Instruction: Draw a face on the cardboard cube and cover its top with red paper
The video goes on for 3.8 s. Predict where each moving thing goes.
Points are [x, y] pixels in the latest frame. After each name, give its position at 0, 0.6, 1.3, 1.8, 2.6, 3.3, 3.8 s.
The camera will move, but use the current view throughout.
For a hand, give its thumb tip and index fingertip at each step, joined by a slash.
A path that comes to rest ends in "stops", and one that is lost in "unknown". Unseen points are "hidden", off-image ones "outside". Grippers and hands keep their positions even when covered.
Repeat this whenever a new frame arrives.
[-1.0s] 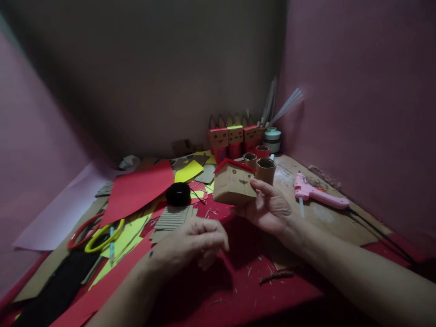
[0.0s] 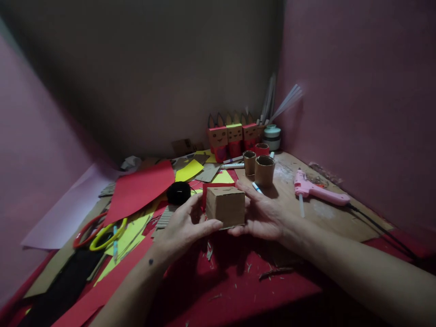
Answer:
cardboard cube with drawn face and red paper top: [224, 205] [209, 196] [208, 196] [215, 201] [223, 195] [223, 209] [222, 213]
left hand: [224, 220]/[217, 194] [206, 221]/[210, 204] [204, 224]/[207, 205] [218, 221]/[209, 186] [181, 191]/[202, 184] [217, 220]/[204, 184] [214, 212]/[210, 190]

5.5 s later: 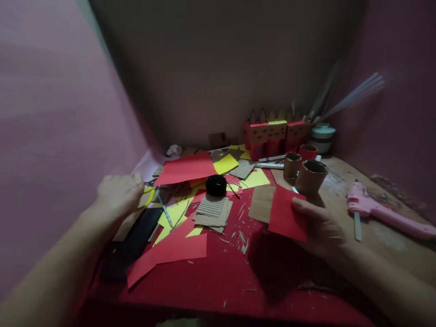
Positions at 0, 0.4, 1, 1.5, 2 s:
cardboard cube with drawn face and red paper top: [279, 211] [275, 208] [281, 199] [281, 200] [276, 201]
scissors with red and yellow handles: hidden hidden [225, 238] [235, 234] [239, 235]
right hand: [289, 199]/[278, 195] [287, 201]/[274, 193] [295, 195]/[289, 191] [293, 194]/[281, 188] [289, 198]/[277, 181]

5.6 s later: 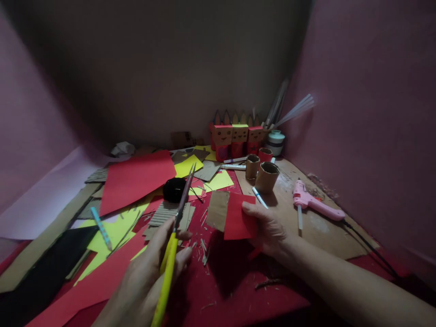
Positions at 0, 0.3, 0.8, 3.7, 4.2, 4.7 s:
cardboard cube with drawn face and red paper top: [232, 214] [229, 229] [221, 221] [226, 220] [226, 220] [224, 229]
scissors with red and yellow handles: [176, 227] [183, 212] [187, 210] [189, 246] [179, 235] [168, 223]
left hand: [191, 237]/[186, 220] [207, 233]/[190, 210] [222, 230]/[193, 205] [181, 239]/[178, 221] unknown
right hand: [241, 205]/[229, 201] [232, 222]/[219, 197] [228, 233]/[220, 198] [231, 228]/[224, 198] [231, 226]/[225, 197] [228, 241]/[222, 203]

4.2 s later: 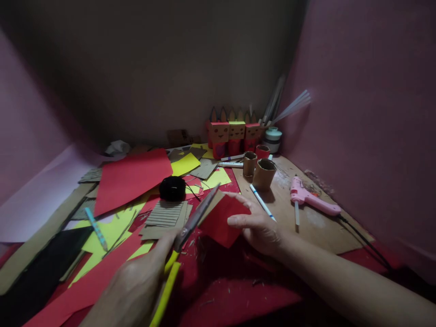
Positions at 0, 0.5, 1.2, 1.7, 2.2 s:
cardboard cube with drawn face and red paper top: [223, 217] [221, 227] [215, 221] [227, 209] [224, 213]
scissors with red and yellow handles: [176, 233] [164, 221] [169, 210] [173, 229] [176, 246]
right hand: [227, 223]/[222, 195] [225, 238]/[219, 200] [221, 245]/[218, 195] [232, 221]/[225, 188] [228, 224]/[221, 192]

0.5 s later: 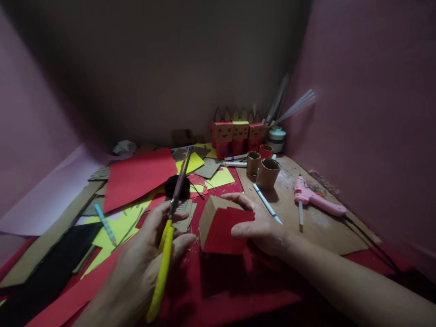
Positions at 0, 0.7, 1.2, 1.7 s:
cardboard cube with drawn face and red paper top: [225, 224] [219, 218] [231, 207] [228, 211]
scissors with red and yellow handles: [170, 218] [175, 207] [179, 225] [182, 242]
left hand: [199, 229]/[187, 209] [213, 220]/[192, 202] unknown
right hand: [229, 236]/[223, 199] [225, 242]/[222, 194] [236, 219]/[229, 186] [232, 222]/[225, 191]

